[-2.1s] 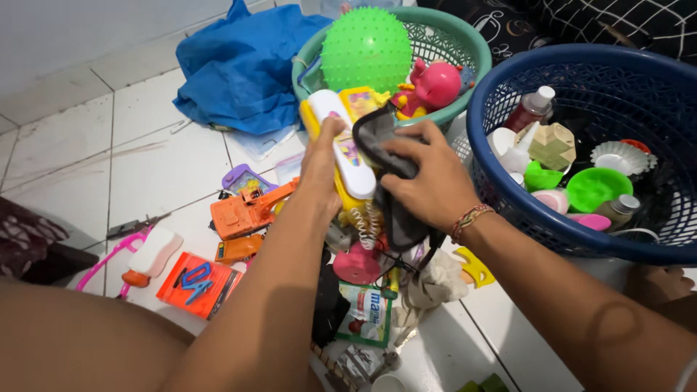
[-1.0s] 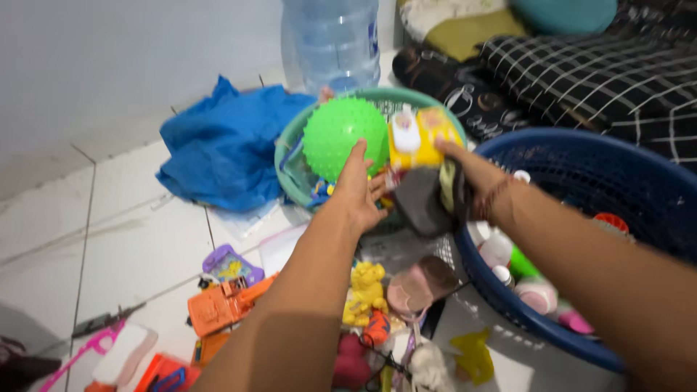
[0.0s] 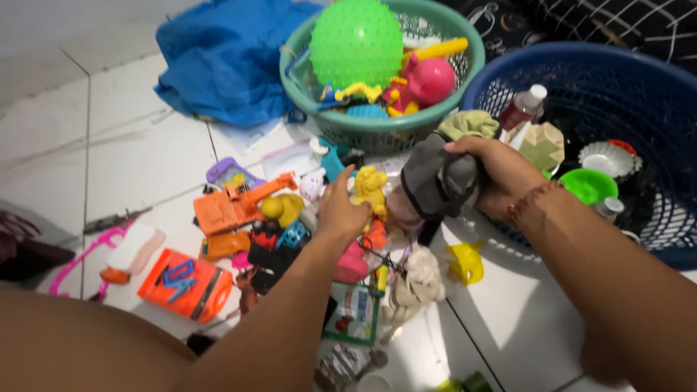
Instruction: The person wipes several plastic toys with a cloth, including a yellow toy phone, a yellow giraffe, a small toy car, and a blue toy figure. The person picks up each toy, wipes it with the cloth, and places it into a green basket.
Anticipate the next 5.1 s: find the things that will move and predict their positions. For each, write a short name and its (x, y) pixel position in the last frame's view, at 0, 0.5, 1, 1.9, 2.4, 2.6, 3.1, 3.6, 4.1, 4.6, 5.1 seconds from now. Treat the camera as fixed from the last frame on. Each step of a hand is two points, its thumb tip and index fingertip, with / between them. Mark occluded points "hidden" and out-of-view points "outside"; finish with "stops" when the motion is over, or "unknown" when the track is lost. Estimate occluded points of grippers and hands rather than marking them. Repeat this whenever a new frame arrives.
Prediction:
gray and green cloth: (444, 169) (430, 180) (394, 137) (398, 130) (489, 111) (517, 77) (483, 103) (465, 146) (400, 128) (403, 146) (435, 138)
yellow toy giraffe: (370, 191) (363, 190) (366, 159) (373, 93) (422, 117) (405, 128) (450, 148) (395, 155) (405, 179) (380, 163) (385, 144)
left hand: (368, 202)/(347, 170) (377, 214)/(344, 204) (389, 126)/(408, 133) (375, 98)/(403, 96) (401, 100)/(426, 116) (419, 104)/(426, 119) (428, 100)/(436, 129) (375, 123)/(396, 136) (380, 123)/(362, 144) (361, 109)/(361, 126) (357, 108)/(382, 116)
right hand: (449, 145)/(440, 144) (430, 156)/(422, 155) (394, 136)/(396, 107) (402, 131)/(402, 104) (480, 90)/(481, 67) (483, 67)/(474, 61) (459, 104)/(479, 76) (455, 114)/(452, 94) (410, 143)/(415, 114) (393, 142)/(393, 106) (435, 120)/(439, 95)

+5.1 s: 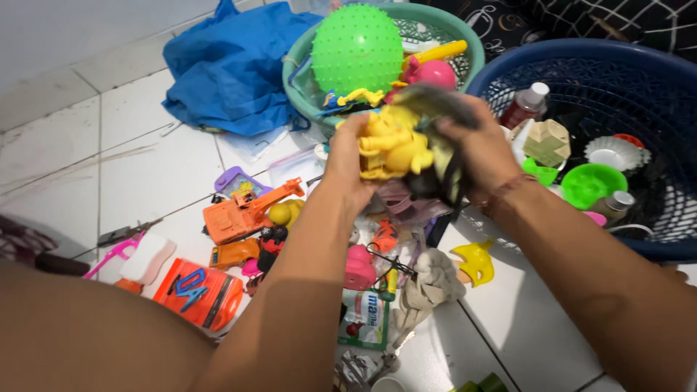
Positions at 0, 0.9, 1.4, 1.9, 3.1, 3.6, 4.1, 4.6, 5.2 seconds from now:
gray and green cloth: (441, 136) (446, 125) (444, 102) (429, 138) (414, 150) (436, 149) (401, 162) (422, 174) (423, 171)
yellow toy giraffe: (392, 144) (414, 131) (397, 156) (386, 171) (382, 153) (353, 123) (358, 133) (371, 126) (392, 109)
left hand: (363, 109)/(388, 116) (394, 92)/(425, 110) (379, 121)/(405, 132) (395, 124)/(418, 136) (383, 135)/(401, 132) (327, 94)/(348, 90) (359, 110)/(360, 115) (421, 138)/(377, 106) (404, 123)/(403, 80)
right hand: (441, 118)/(444, 93) (438, 113)/(454, 86) (467, 70)/(433, 87) (423, 124)/(429, 95) (417, 147)/(423, 114) (454, 110)/(438, 104) (412, 108)/(384, 130) (422, 134)/(424, 139) (434, 139)/(432, 140)

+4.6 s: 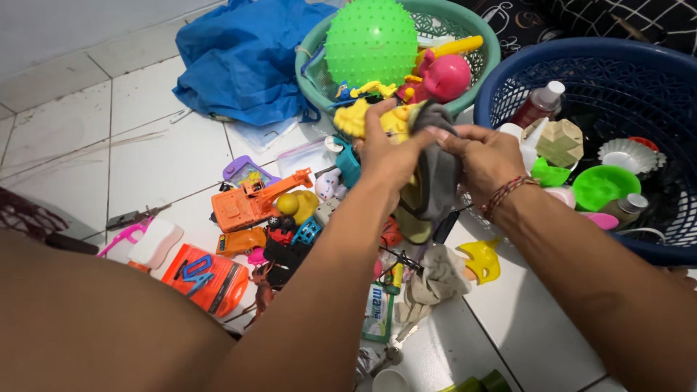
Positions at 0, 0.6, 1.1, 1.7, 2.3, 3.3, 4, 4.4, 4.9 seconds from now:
gray and green cloth: (431, 169) (432, 166) (428, 130) (459, 113) (443, 148) (404, 153) (415, 134) (409, 174) (430, 160)
yellow toy giraffe: (381, 120) (403, 103) (389, 148) (388, 139) (402, 181) (368, 147) (368, 127) (383, 119) (353, 130)
left hand: (432, 132)/(388, 99) (414, 118)/(414, 73) (397, 118)/(392, 115) (405, 126)/(403, 116) (421, 154)/(426, 158) (361, 85)/(398, 97) (360, 92)/(388, 92) (396, 110)/(409, 115) (330, 98)/(338, 101)
right hand: (433, 129)/(434, 134) (444, 134)/(442, 135) (417, 138)/(421, 110) (501, 64)/(477, 61) (435, 123)/(421, 125) (379, 155)/(379, 134) (394, 150)/(391, 117) (380, 195)/(393, 158) (430, 150)/(418, 129)

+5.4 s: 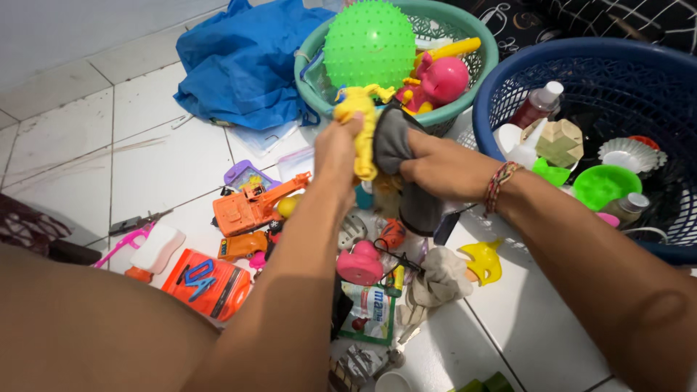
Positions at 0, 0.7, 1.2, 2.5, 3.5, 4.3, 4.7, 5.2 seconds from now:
gray and green cloth: (405, 163) (398, 174) (378, 150) (394, 139) (451, 139) (439, 147) (417, 173) (445, 140)
yellow toy giraffe: (362, 131) (367, 135) (343, 104) (345, 126) (374, 107) (367, 117) (383, 103) (397, 82)
left hand: (361, 113)/(370, 113) (367, 124)/(372, 113) (351, 107)/(354, 98) (342, 100)/(336, 97) (342, 82)/(352, 87) (321, 106)/(335, 104) (341, 85)/(376, 75) (364, 96)/(373, 110)
right hand: (402, 170)/(381, 149) (403, 178)/(402, 159) (388, 186)/(373, 149) (414, 160)/(388, 109) (455, 112)/(442, 76) (450, 114)/(438, 105) (417, 159)/(397, 108) (455, 122)/(434, 84)

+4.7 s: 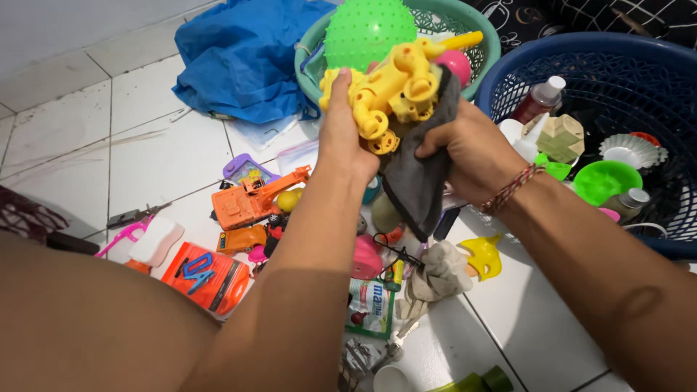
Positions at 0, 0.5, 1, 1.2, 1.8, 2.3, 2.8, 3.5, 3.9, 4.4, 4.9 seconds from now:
gray and green cloth: (420, 163) (450, 130) (441, 143) (454, 112) (430, 154) (450, 129) (447, 146) (435, 168) (453, 155) (440, 118) (450, 165)
yellow toy giraffe: (387, 93) (402, 70) (386, 107) (382, 107) (392, 125) (390, 126) (410, 156) (393, 168) (410, 105) (380, 122) (408, 130)
left hand: (344, 73)/(380, 64) (367, 85)/(376, 100) (392, 90)/(384, 116) (385, 90)/(379, 111) (413, 121)/(369, 116) (400, 126)/(361, 122) (415, 145)/(386, 118) (405, 157)/(398, 119) (423, 106)/(359, 41) (382, 94)/(359, 81) (416, 94)/(403, 81)
right hand: (421, 148)/(402, 96) (461, 111)/(440, 72) (448, 125)/(433, 95) (458, 99)/(453, 38) (415, 140)/(421, 101) (447, 69)/(438, 61) (430, 117)/(433, 103) (417, 133)/(416, 111) (464, 96)/(457, 87) (451, 58)/(437, 40) (424, 131)/(422, 127)

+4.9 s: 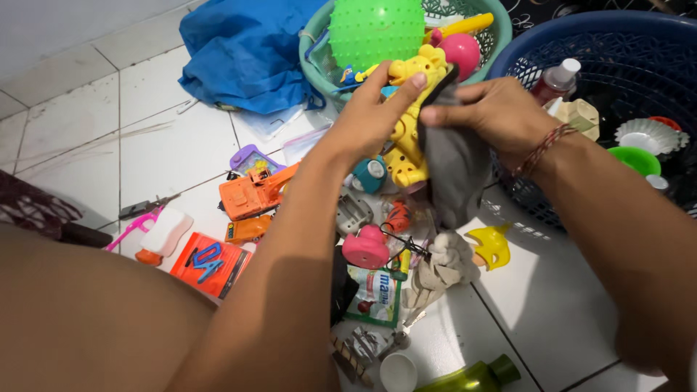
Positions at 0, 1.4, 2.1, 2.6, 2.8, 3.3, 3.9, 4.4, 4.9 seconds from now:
gray and green cloth: (455, 152) (470, 122) (434, 178) (437, 166) (437, 150) (435, 162) (456, 74) (468, 100) (443, 150)
yellow toy giraffe: (412, 118) (415, 110) (412, 111) (411, 112) (401, 102) (399, 148) (407, 117) (417, 115) (415, 137)
left hand: (419, 80)/(406, 67) (428, 124)/(380, 90) (414, 162)/(404, 129) (422, 138)/(399, 110) (408, 114)/(390, 96) (411, 125)/(403, 128) (421, 99)/(399, 81) (440, 102)/(410, 87) (426, 154)/(395, 123)
right hand: (428, 118)/(426, 114) (500, 36)/(502, 22) (421, 138)/(425, 122) (452, 108)/(453, 103) (460, 86)/(455, 82) (424, 121)/(425, 105) (461, 29)/(433, 22) (469, 50)/(450, 48) (423, 117)/(409, 88)

